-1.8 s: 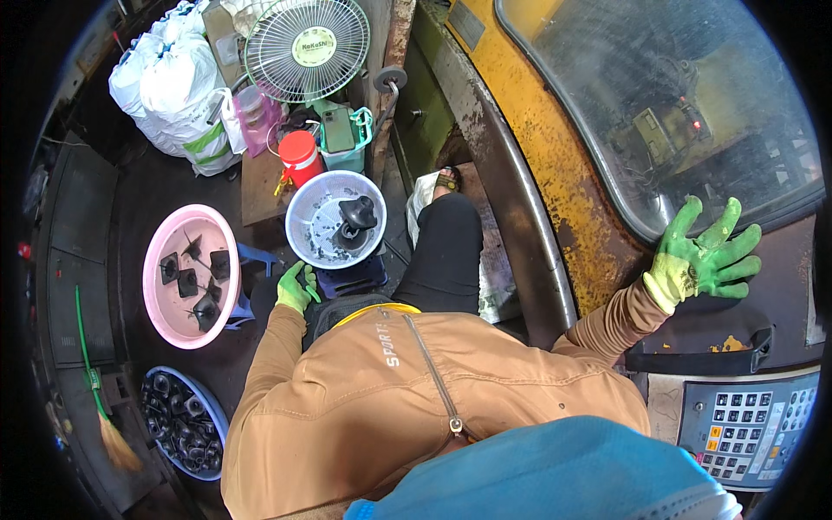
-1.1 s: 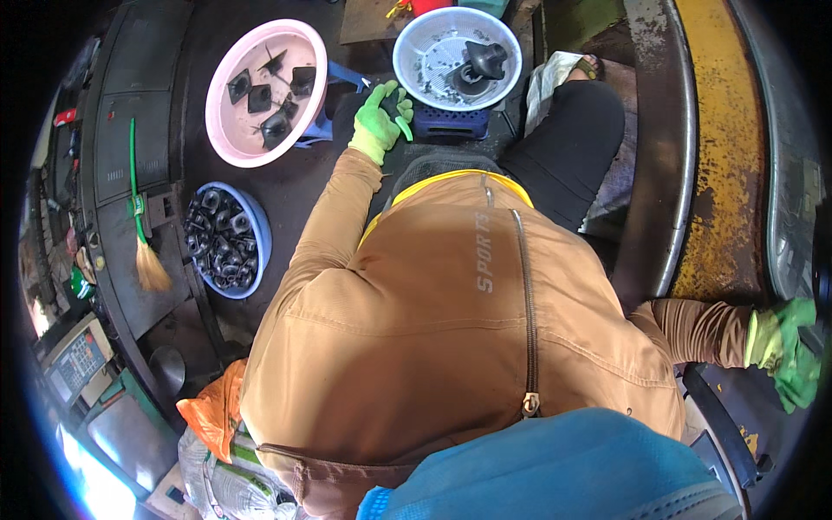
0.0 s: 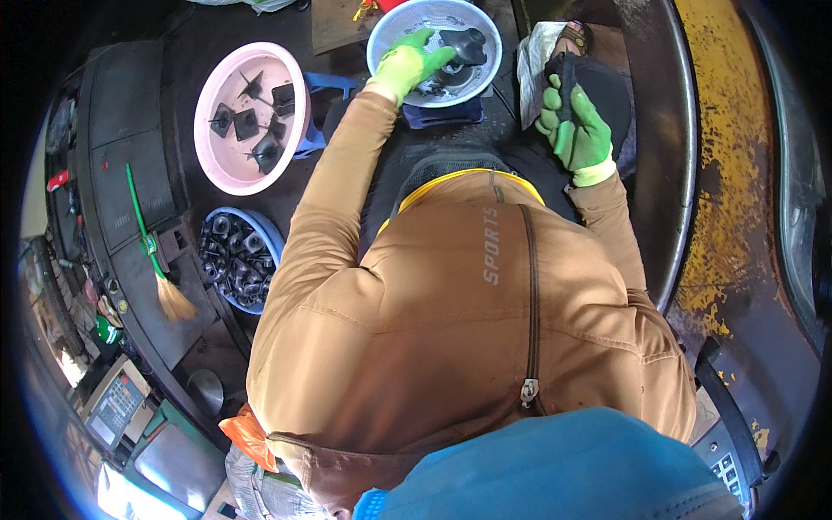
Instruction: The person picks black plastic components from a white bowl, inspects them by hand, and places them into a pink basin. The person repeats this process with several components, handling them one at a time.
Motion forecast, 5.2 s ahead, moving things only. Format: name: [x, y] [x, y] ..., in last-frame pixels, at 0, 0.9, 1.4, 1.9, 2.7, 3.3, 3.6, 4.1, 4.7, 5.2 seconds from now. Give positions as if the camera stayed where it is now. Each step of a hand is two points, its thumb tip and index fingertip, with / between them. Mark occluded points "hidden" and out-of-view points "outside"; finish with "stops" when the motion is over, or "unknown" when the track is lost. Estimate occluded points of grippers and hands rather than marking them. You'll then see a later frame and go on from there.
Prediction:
black plastic flanged part: [464, 45] [521, 61] [539, 79] [530, 135] [555, 86] [533, 134] [550, 71] [560, 89] [501, 70] [505, 55]
trimming knife with black and green handle: [568, 94] hidden hidden hidden hidden hidden hidden hidden [526, 122] [561, 111]
left hand: [456, 57]/[431, 33] [539, 80]/[526, 29] [555, 101]/[553, 50] [519, 167]/[563, 131] [567, 109]/[576, 57] [531, 170]/[566, 137] [556, 105]/[577, 43] [572, 113]/[578, 66] [487, 79]/[549, 64] [515, 80]/[513, 22]
right hand: [575, 93]/[550, 79] [506, 83]/[515, 46] [510, 96]/[511, 64] [513, 133]/[496, 95] [509, 106]/[521, 52] [525, 145]/[507, 102] [516, 99]/[513, 52] [521, 99]/[521, 62] [542, 100]/[495, 137] [563, 55]/[538, 48]

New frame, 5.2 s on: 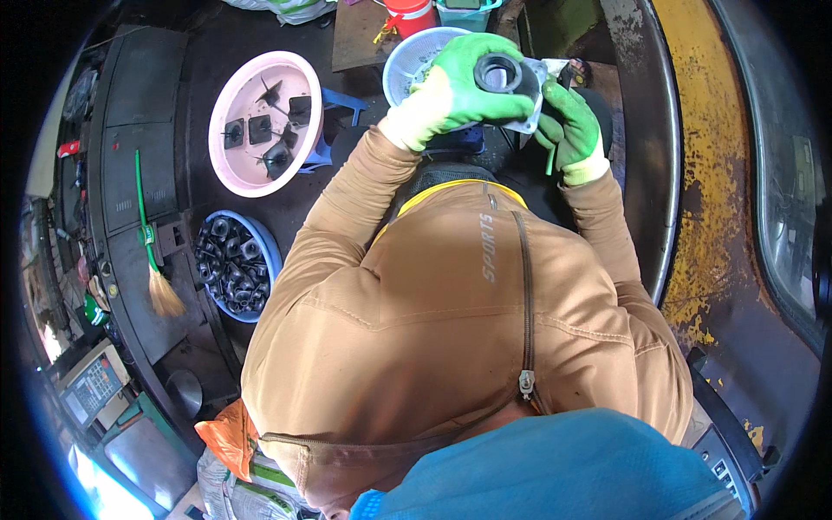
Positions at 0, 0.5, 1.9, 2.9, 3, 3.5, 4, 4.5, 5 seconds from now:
black plastic flanged part: [507, 83] [501, 83] [479, 79] [477, 74] [481, 82] [482, 87] [483, 73] [494, 62] [466, 43]
trimming knife with black and green handle: [554, 136] [539, 133] [526, 103] [523, 107] [525, 102] [529, 104] [524, 104] [525, 124] [576, 123]
left hand: [515, 105]/[517, 54] [467, 55]/[508, 53] [463, 37]/[493, 27] [428, 33]/[478, 22] [455, 42]/[489, 32] [461, 39]/[505, 40] [452, 37]/[484, 10] [483, 84]/[483, 10] [455, 62]/outside
right hand: [558, 85]/[537, 79] [525, 87]/[520, 78] [517, 103]/[512, 89] [521, 99]/[520, 83] [526, 100]/[523, 82] [528, 105]/[519, 80] [516, 99]/[514, 79] [520, 95]/[498, 96] [587, 70]/[575, 75]

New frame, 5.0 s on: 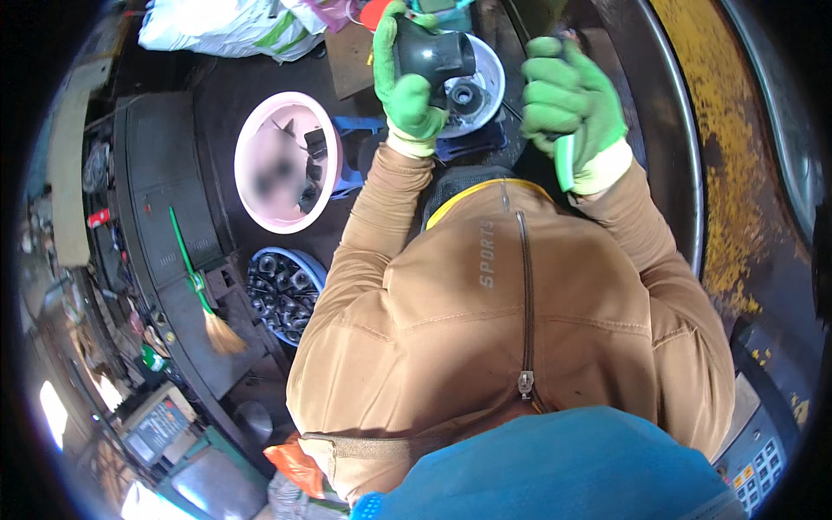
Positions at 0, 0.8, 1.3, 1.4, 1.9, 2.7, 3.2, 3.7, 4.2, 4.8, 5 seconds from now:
black plastic flanged part: [432, 55] [302, 228] [318, 286] [279, 303] hidden hidden hidden hidden hidden hidden hidden
black plastic flanged part: [464, 97] [464, 97] [464, 97] [464, 97] [464, 97] [462, 98] [435, 64] [477, 93] [472, 112] [476, 80] [485, 92]
trimming knife with black and green handle: [566, 104] [552, 95] [557, 79] [557, 77] [550, 85] [533, 58] [488, 83] hidden hidden hidden hidden
left hand: [424, 78]/[392, 17] [300, 240]/[299, 233] [317, 283]/[322, 285] [285, 296]/[287, 301] [344, 251]/[347, 250] [463, 110]/[442, 83] [447, 78]/[420, 47] [501, 105]/[467, 60] [495, 128]/[485, 82] [492, 98]/[462, 40] [506, 105]/[481, 68]
right hand: [563, 44]/[548, 54] [528, 50]/[526, 65] [534, 40]/[529, 55] [536, 37]/[530, 52] [521, 41]/[513, 59] [530, 27]/[508, 37] [478, 72]/[473, 65] [470, 105]/[454, 72] [476, 142]/[455, 93] [464, 95]/[459, 59] [472, 98]/[464, 67]

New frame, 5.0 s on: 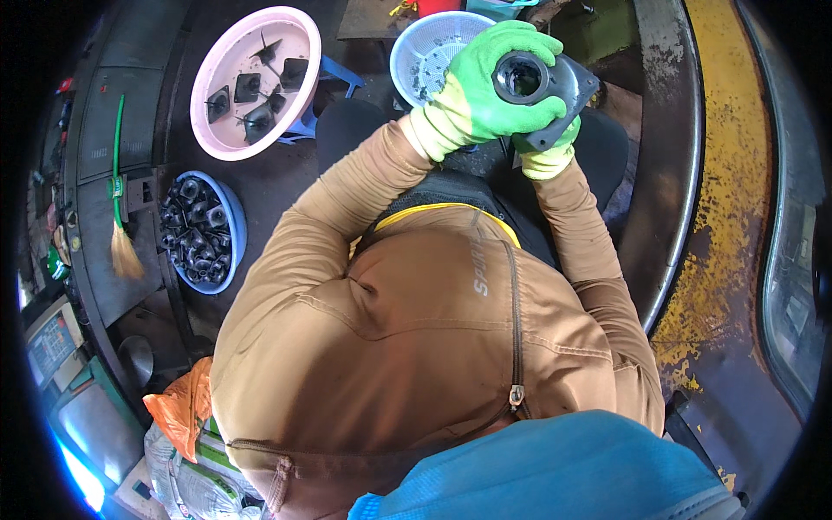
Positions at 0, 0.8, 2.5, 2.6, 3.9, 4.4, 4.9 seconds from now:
black plastic flanged part: [537, 87] [505, 132] [467, 61] [471, 66] [452, 84] [454, 55] [467, 54]
trimming knife with black and green handle: hidden hidden [543, 93] [537, 96] [512, 93] [501, 84] [495, 106]
left hand: [546, 111]/[545, 63] [498, 168]/[535, 135] [477, 75]/[496, 40] [485, 90]/[493, 51] [435, 28]/[479, 50] [418, 17]/[450, 6] [455, 53]/[460, 2]
right hand: [508, 87]/[514, 55] [491, 146]/[477, 107] [541, 65]/[510, 77] [538, 65]/[514, 75] [503, 96]/[497, 74] [491, 82]/[483, 68] [494, 85]/[466, 90]

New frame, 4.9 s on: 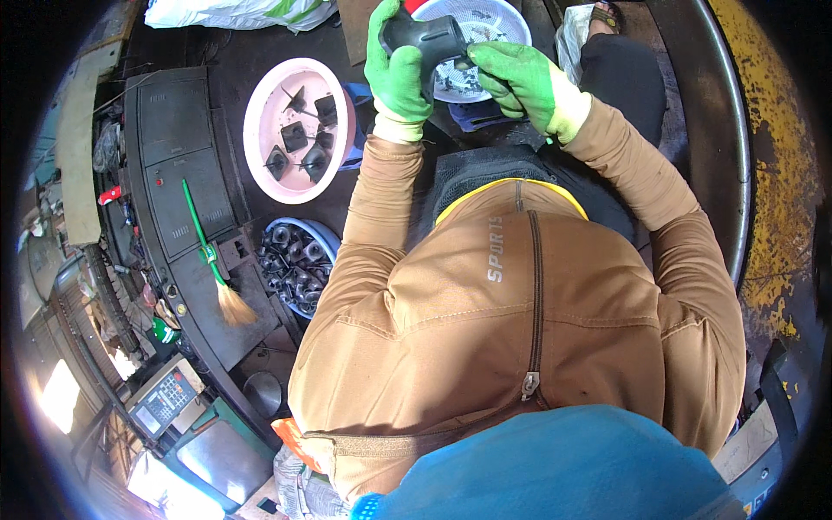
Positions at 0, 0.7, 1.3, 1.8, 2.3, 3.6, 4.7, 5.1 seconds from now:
black plastic flanged part: [422, 45] [435, 70] [458, 102] [428, 67] [416, 54] [335, 149] [286, 290] hidden
trimming knife with black and green handle: [491, 74] [490, 64] [492, 86] [487, 67] [479, 60] [555, 62] [522, 12] [519, 38]
left hand: [409, 51]/[399, 0] [349, 59]/[413, 16] [404, 64]/[457, 50] [387, 68]/[422, 13] [409, 65]/outside [316, 146]/[320, 131] [296, 281]/[294, 285] [355, 248]/[356, 246]
right hand: [477, 55]/[459, 71] [486, 70]/[472, 52] [497, 85]/[481, 68] [481, 74]/[466, 51] [470, 75]/[458, 49] [544, 72]/[549, 51] [506, 13]/[508, 13] [499, 28]/[498, 29]

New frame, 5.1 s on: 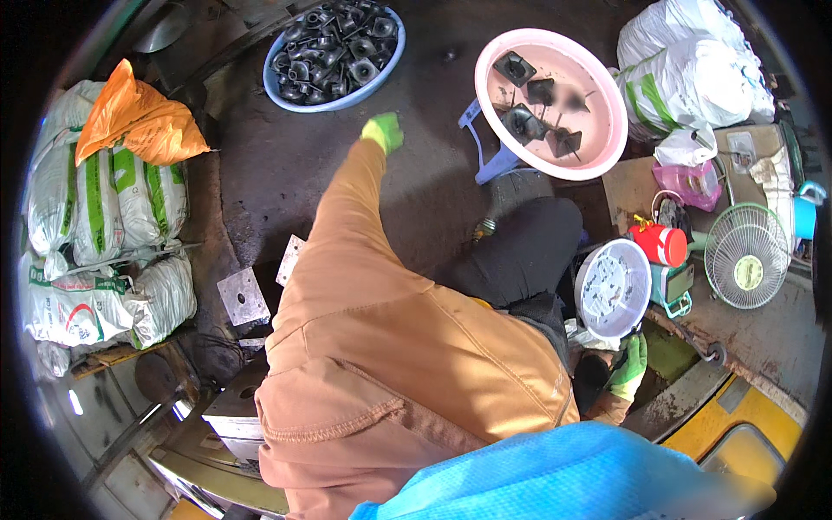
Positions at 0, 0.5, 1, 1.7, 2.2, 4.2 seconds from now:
trimming knife with black and green handle: [627, 348] [637, 366] [640, 354] [697, 357] hidden hidden
left hand: [390, 139]/[389, 137] [418, 243]/[421, 239] [423, 191]/[422, 192] [396, 203]/[396, 207] [424, 223]/[434, 218] [347, 295]/[355, 289]
right hand: [635, 339]/[633, 333] [647, 360]/[650, 347] [633, 357]/[639, 350] [688, 356]/[695, 357] [685, 382]/[690, 378] [383, 110]/[378, 110]

